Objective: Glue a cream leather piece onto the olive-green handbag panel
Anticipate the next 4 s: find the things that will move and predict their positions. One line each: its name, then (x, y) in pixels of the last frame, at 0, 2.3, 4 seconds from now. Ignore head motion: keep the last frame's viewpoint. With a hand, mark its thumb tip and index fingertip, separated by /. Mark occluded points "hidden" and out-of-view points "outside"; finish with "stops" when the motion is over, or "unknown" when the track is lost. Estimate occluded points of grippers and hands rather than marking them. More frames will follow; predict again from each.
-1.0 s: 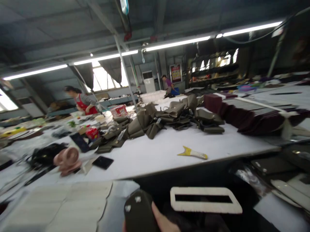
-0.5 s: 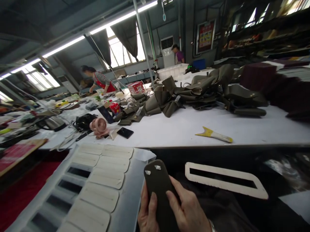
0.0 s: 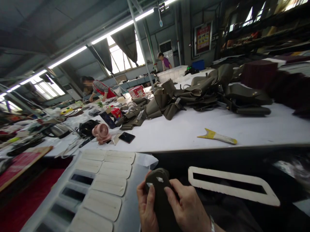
olive-green handbag panel: (161, 201) (160, 186) (178, 216)
left hand: (151, 185)/(147, 178) (166, 182)/(165, 178) unknown
right hand: (167, 188)/(165, 196) (167, 182)/(169, 184) (176, 193)/(178, 178)

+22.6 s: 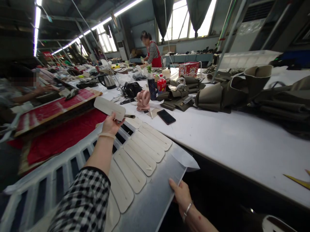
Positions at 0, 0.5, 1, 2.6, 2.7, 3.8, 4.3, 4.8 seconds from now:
olive-green handbag panel: hidden (203, 145) outside outside outside outside outside outside
cream oblong leather piece: (109, 108) (262, 160) hidden outside outside outside outside outside
left hand: (118, 113)/(119, 111) (255, 215)/(251, 204) outside (260, 217)/(273, 217) (259, 217)/(270, 215) outside/(276, 217) outside/(271, 216) (256, 218)/(258, 210)
right hand: (168, 178)/(168, 180) (262, 224)/(298, 176) unknown

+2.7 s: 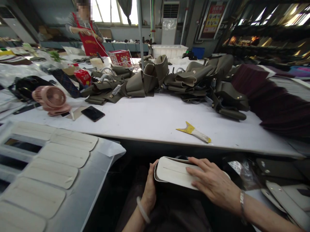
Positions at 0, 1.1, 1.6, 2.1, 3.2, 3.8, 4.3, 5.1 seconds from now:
olive-green handbag panel: (174, 191) (181, 194) (176, 193) (170, 192) (168, 190) (170, 193) (170, 194) (169, 195)
cream oblong leather piece: (180, 173) (182, 174) (180, 175) (178, 174) (174, 173) (175, 173) (174, 173) (176, 173)
left hand: (151, 164)/(161, 159) (163, 180)/(160, 158) (161, 182)/(158, 159) (152, 166)/(157, 159) (152, 163)/(159, 157) (159, 177)/(163, 169) (165, 179)/(169, 171) (157, 174)/(160, 166)
right hand: (196, 181)/(187, 173) (188, 192)/(175, 162) (180, 181)/(173, 162) (181, 180)/(169, 167) (177, 181)/(164, 171) (173, 180)/(168, 171) (173, 180)/(166, 170) (172, 180)/(163, 172)

